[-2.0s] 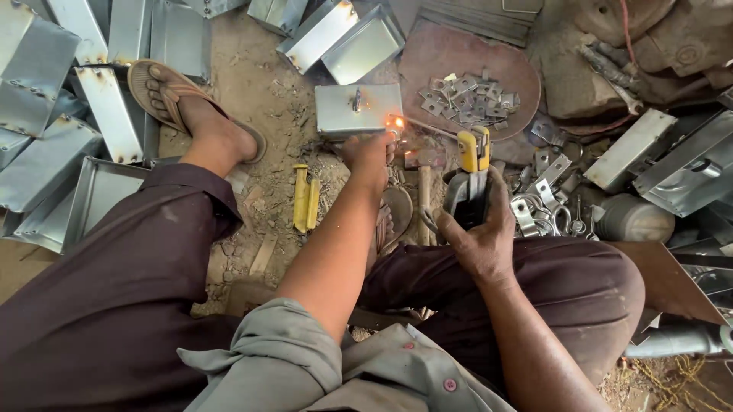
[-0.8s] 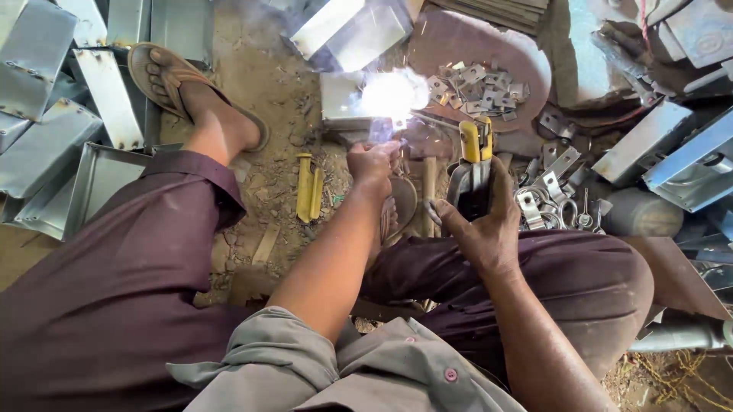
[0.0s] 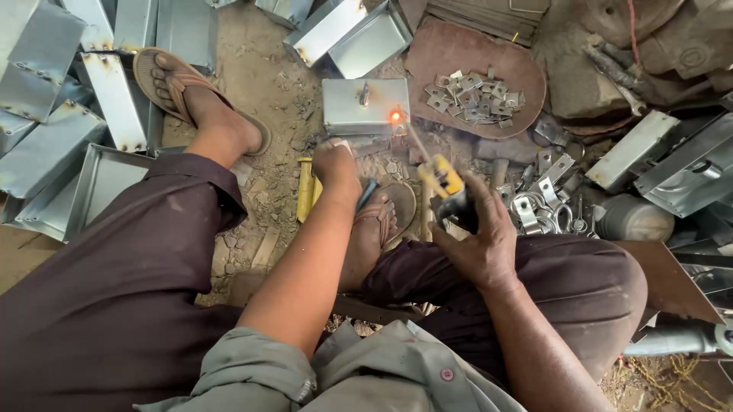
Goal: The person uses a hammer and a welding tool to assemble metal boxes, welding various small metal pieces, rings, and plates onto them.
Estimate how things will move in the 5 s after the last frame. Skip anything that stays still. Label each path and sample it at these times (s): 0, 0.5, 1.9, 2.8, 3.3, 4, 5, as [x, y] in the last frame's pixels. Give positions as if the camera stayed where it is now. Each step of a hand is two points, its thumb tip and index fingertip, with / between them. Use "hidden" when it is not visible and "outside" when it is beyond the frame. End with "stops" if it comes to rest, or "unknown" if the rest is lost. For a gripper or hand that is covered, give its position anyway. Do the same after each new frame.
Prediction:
yellow and black welding electrode holder: [449, 192] [420, 204] [464, 183] [475, 154] [435, 120] [429, 117] [427, 116]
small metal bracket with hole: [341, 145] [319, 136] [341, 122] [329, 76] [338, 79] [341, 74] hidden
left hand: [341, 143]/[347, 143] [316, 137]/[316, 126] [330, 122]/[333, 109] [324, 73]/[321, 63] [325, 67]/[324, 52] [328, 63]/[329, 47] [328, 52]/[328, 47]
right hand: [434, 225]/[464, 169] [426, 234]/[436, 182] [434, 215]/[472, 164] [431, 199]/[476, 146] [402, 163]/[444, 114] [393, 161]/[441, 114] [396, 158]/[423, 120]

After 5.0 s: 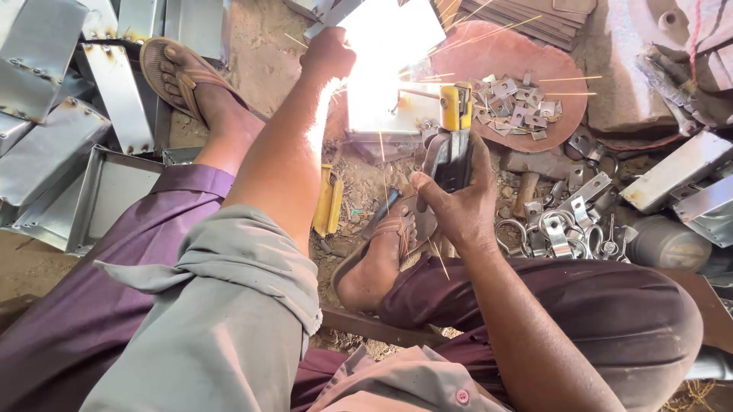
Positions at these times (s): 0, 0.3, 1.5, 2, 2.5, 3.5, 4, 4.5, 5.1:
yellow and black welding electrode holder: [455, 133] [454, 132] [451, 132] [450, 132] [424, 152] [689, 219] [672, 202] [664, 196] [676, 200]
left hand: [346, 51]/[346, 45] [347, 49]/[346, 46] [352, 18]/[348, 40] [352, 16]/[348, 46] [349, 16]/[344, 35] [456, 194]/[456, 185] [505, 135]/[481, 118] [501, 120]/[478, 114] [438, 95]/[435, 82]
right hand: [417, 177]/[448, 136] [419, 177]/[455, 129] [413, 177]/[463, 129] [414, 177]/[465, 128] [404, 186]/[443, 126] [612, 233]/[673, 212] [594, 218]/[656, 201] [588, 216]/[657, 189] [595, 222]/[660, 201]

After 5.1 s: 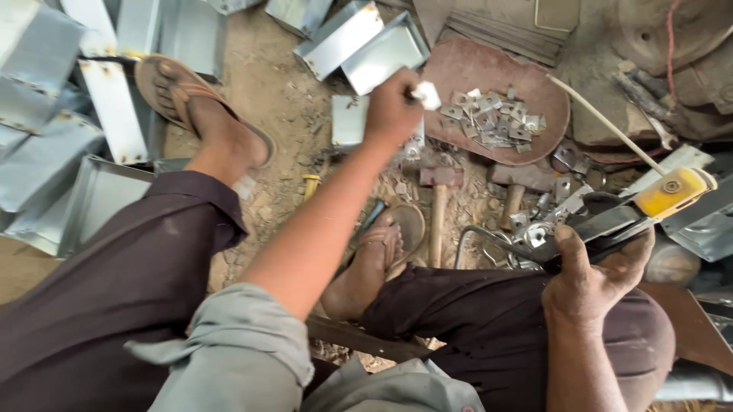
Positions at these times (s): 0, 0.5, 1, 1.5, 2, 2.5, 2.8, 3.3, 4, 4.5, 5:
yellow and black welding electrode holder: [636, 209] [486, 194] [430, 159] [424, 158] [422, 158] [424, 155] [424, 154] [425, 155] [422, 155] [422, 155] [428, 157]
small metal bracket with hole: [426, 95] [335, 101] [332, 94] [335, 93] [335, 94] [336, 92] [335, 91] [337, 94] hidden hidden [341, 95]
left hand: [417, 108]/[414, 95] [336, 94]/[338, 89] [340, 89]/[340, 81] [339, 90]/[342, 86] [342, 90]/[347, 85] [339, 70]/[341, 77] [338, 68]/[339, 79] [336, 66]/[339, 80] [340, 60]/[333, 66] [336, 58]/[340, 74] [332, 54]/[341, 77]
right hand: [560, 231]/[622, 210] [440, 234]/[483, 186] [399, 203]/[448, 153] [395, 200]/[433, 149] [393, 200]/[430, 151] [395, 198]/[432, 148] [394, 197]/[430, 148] [393, 197]/[438, 148] [388, 197]/[421, 149] [389, 196]/[431, 150] [394, 193]/[442, 145]

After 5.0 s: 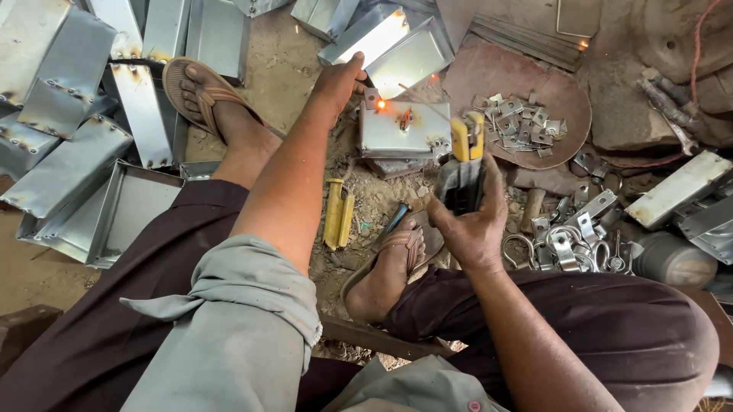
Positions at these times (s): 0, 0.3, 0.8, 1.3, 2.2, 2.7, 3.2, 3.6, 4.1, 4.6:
yellow and black welding electrode holder: [465, 161] [421, 177] [383, 191] [383, 187] [377, 188] [373, 187] [376, 186] [381, 189] stops
left hand: [358, 56]/[365, 78] [356, 53]/[356, 70] [274, 114]/[261, 129] [258, 99]/[245, 117] [259, 102]/[249, 126] [258, 102]/[250, 128] [259, 100]/[245, 132] [254, 104]/[242, 130] [256, 100]/[243, 117] [256, 100]/[246, 109]
right hand: [430, 197]/[479, 150] [409, 211]/[433, 153] [397, 218]/[397, 165] [402, 218]/[398, 168] [400, 214]/[391, 164] [396, 214]/[387, 166] [400, 214]/[390, 165] [398, 219]/[397, 169] [403, 223]/[396, 172] [405, 222]/[397, 171]

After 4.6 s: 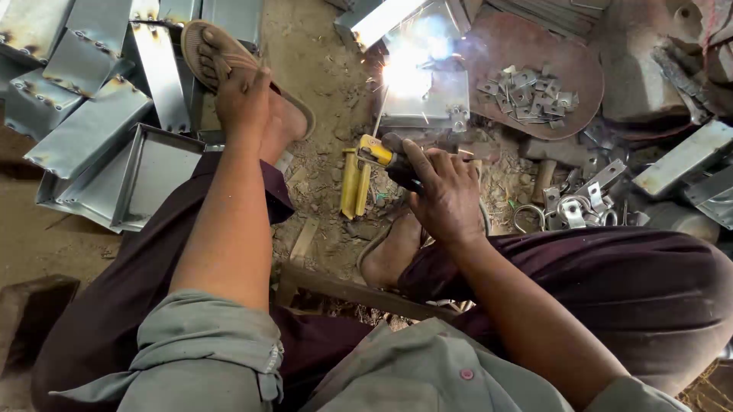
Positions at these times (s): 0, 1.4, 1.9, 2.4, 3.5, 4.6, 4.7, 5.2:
yellow and black welding electrode holder: [393, 161] [543, 173] [595, 190] [502, 162] [470, 157] [495, 153] [503, 155] [519, 174]
sheet metal box with ring fitting: [424, 98] [424, 98] [429, 93] [430, 91] [418, 94] outside outside outside
left hand: [266, 70]/[256, 80] [359, 106]/[348, 110] [402, 103]/[383, 115] [517, 225]/[508, 164] [481, 219]/[469, 174] [489, 200]/[481, 179] [491, 200]/[485, 178] [494, 209]/[486, 179]
right hand: [415, 193]/[408, 140] [486, 204]/[547, 155] [535, 211]/[565, 185] [498, 189]/[476, 162] [452, 55]/[457, 79] outside outside [683, 385]/[703, 401]

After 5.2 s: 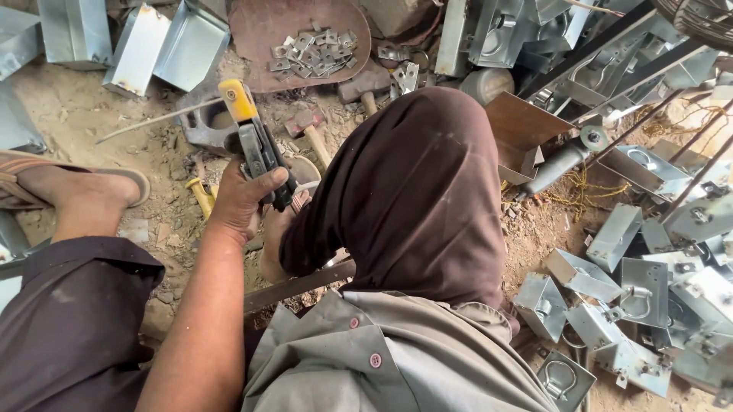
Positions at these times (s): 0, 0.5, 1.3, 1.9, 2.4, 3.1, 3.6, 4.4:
yellow and black welding electrode holder: [254, 135] [251, 139] [294, 150] [294, 121] [367, 48] [332, 50] stops
sheet metal box with ring fitting: [602, 215] [652, 338] hidden hidden hidden hidden hidden hidden
left hand: [281, 173]/[271, 151] [278, 178]/[269, 157] [311, 212]/[291, 131] [308, 185]/[262, 128] [243, 172]/[220, 160] [137, 87]/[161, 63] [113, 200]/[92, 160] [70, 196]/[129, 187]
right hand: [549, 186]/[574, 185] [546, 183]/[569, 178] [297, 178]/[296, 164] [299, 146]/[291, 131] [366, 44]/[362, 51] [214, 147]/[155, 69] [177, 227]/[99, 173] [192, 238]/[118, 182]

